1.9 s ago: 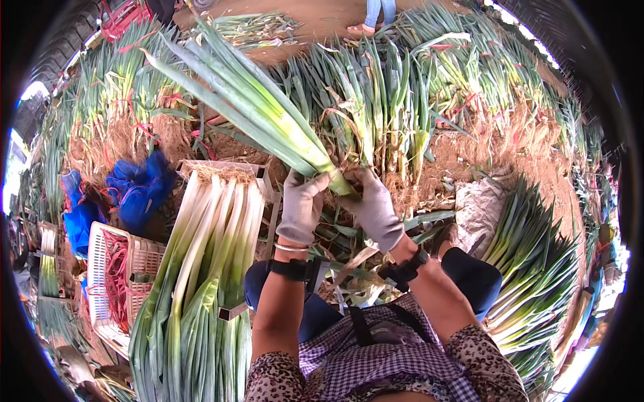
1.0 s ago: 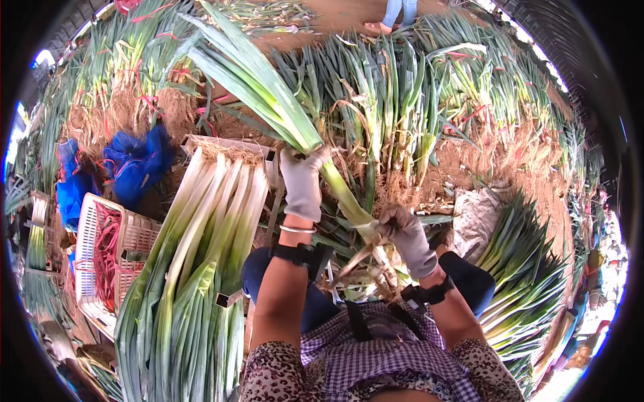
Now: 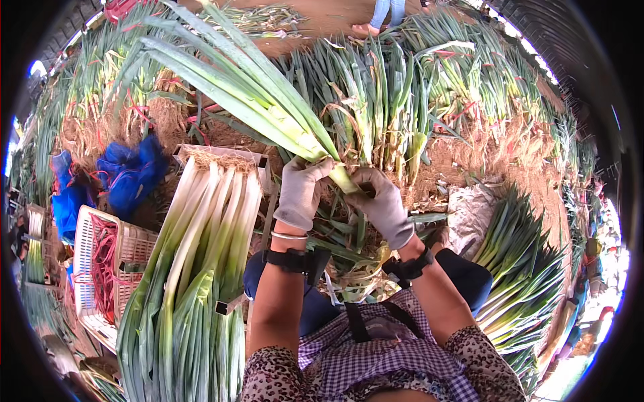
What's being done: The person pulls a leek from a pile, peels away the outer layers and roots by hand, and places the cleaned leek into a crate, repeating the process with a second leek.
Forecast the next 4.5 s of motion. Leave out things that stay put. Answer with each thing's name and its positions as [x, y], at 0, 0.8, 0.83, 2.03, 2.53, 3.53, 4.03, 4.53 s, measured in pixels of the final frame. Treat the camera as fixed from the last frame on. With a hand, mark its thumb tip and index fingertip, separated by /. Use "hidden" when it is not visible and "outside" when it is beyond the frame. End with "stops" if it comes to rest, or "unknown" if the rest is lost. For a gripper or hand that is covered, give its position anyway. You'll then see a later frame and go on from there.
long leek with green leaves: [328, 164] [298, 162] [296, 164] [301, 162] [285, 169] [286, 159] [288, 160] [281, 160]
left hand: [328, 160]/[324, 148] [296, 150]/[288, 145] [294, 150]/[286, 145] [296, 141]/[283, 141] [286, 145]/[266, 149] [242, 131]/[280, 134] [256, 137]/[289, 140] [247, 134]/[271, 133]
right hand: [349, 199]/[356, 184] [407, 222]/[408, 225] [409, 230]/[411, 231] [419, 222]/[412, 217] [421, 236]/[425, 236] [375, 203]/[371, 199] [413, 194]/[407, 199] [373, 235]/[376, 229]

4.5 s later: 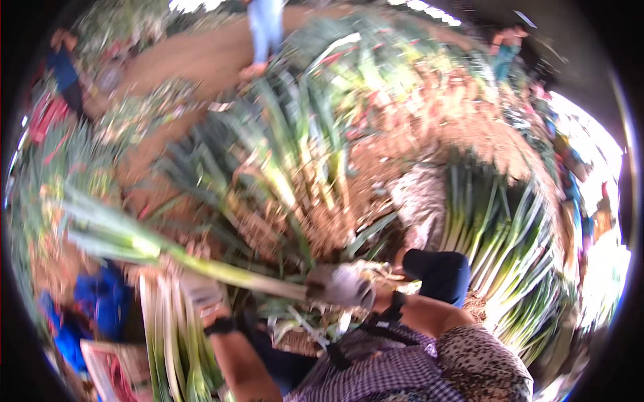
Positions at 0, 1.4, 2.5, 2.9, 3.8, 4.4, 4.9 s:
long leek with green leaves: [196, 265] [220, 246] [213, 242] [231, 251] [228, 229] [278, 236] [362, 218]
left hand: [161, 254]/[180, 241] [201, 223]/[203, 228] [191, 219]/[194, 227] [214, 223]/[217, 230] [210, 220]/[217, 224] [242, 222]/[252, 221] [322, 191]/[325, 192]
right hand: [311, 290]/[312, 282] [393, 300]/[391, 286] [370, 268]/[367, 260] [345, 301]/[314, 283] [361, 265]/[353, 258] [394, 230]/[384, 216] [442, 257]/[450, 236]

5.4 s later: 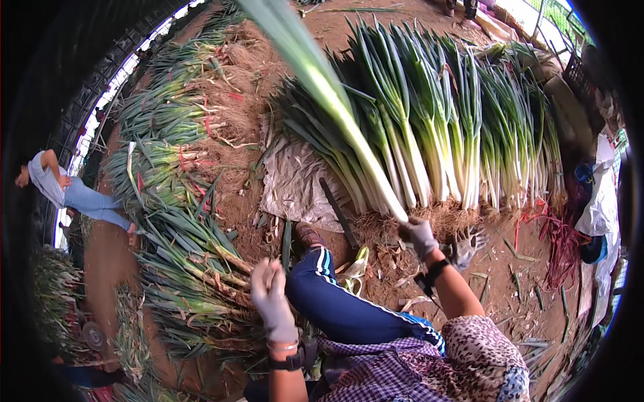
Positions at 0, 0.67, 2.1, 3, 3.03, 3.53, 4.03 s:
thick leek with broad green leaves: hidden hidden hidden [193, 264] [197, 280] [207, 334] [228, 388]
left hand: [279, 269]/[266, 260] [282, 353]/[277, 351] [278, 372]/[272, 366] [264, 373]/[258, 368] [263, 374]/[257, 369] [236, 355]/[234, 351] [214, 393]/[213, 384]
right hand: [401, 220]/[399, 220] [417, 211]/[416, 208] [306, 323]/[308, 322] [229, 297]/[227, 288] [231, 301]/[232, 294] [278, 367]/[278, 360] [259, 370]/[249, 360]

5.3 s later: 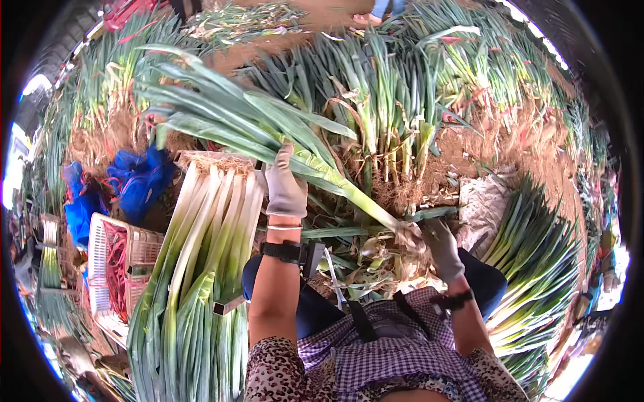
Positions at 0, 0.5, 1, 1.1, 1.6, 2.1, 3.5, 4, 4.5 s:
thick leek with broad green leaves: [307, 166] [313, 151] [306, 149] [306, 146] [278, 161] [291, 163] [304, 164] [322, 157] [299, 161]
left hand: [287, 145]/[292, 140] [314, 154]/[313, 144] [314, 151]/[313, 144] [313, 149]/[310, 142] [265, 145]/[263, 136] [254, 149]/[289, 131] [295, 155]/[291, 146] [334, 157]/[330, 145] [302, 144]/[292, 139]
right hand: [422, 232]/[425, 219] [348, 195]/[350, 179] [340, 203]/[347, 183] [336, 202]/[345, 182] [394, 262]/[399, 250] [326, 206]/[333, 186] [392, 215]/[402, 188] [350, 203]/[359, 190] [397, 203]/[400, 204]

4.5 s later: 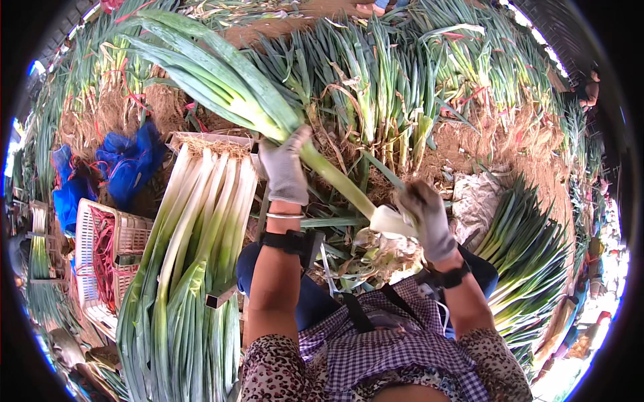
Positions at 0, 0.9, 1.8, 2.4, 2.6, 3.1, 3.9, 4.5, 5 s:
thick leek with broad green leaves: [300, 146] [271, 149] [309, 155] [317, 153] [321, 151] [331, 140] [269, 116] [297, 140] [299, 125]
left hand: [305, 128]/[293, 122] [280, 128]/[277, 129] [295, 129]/[291, 133] [309, 132]/[306, 135] [313, 128]/[312, 131] [324, 122]/[322, 124] [263, 94]/[260, 100] [294, 128]/[288, 129] [301, 105]/[297, 113]
right hand: [400, 195]/[403, 195] [402, 274]/[412, 273] [377, 222]/[374, 207] [389, 242]/[385, 225] [392, 242]/[387, 228] [420, 254]/[409, 264] [437, 230]/[450, 201] [382, 249]/[381, 239] [496, 244]/[496, 235]

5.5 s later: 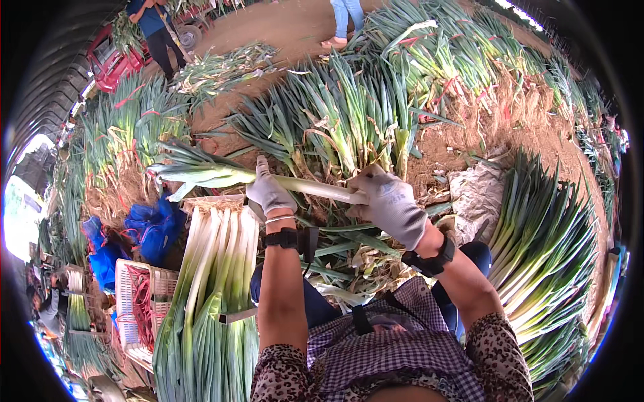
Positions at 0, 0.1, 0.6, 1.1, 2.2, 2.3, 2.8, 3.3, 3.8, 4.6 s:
thick leek with broad green leaves: [270, 181] [266, 183] [262, 193] [318, 168] [548, 251] [538, 273] hidden hidden hidden hidden
left hand: [259, 155]/[268, 169] [258, 156]/[268, 171] [245, 161]/[255, 174] [308, 141]/[310, 153] [503, 232]/[504, 217] [466, 218]/[466, 205] [383, 224]/[380, 217] [343, 245]/[338, 237] [347, 231]/[346, 225] [337, 243]/[334, 235]
right hand: [356, 209]/[356, 190] [355, 211]/[356, 194] [421, 189]/[430, 189] [478, 194]/[484, 197] [491, 321]/[488, 319] [487, 323]/[482, 324] [483, 314]/[480, 318] [496, 237]/[493, 238] [418, 195]/[416, 193] [394, 190]/[388, 191]

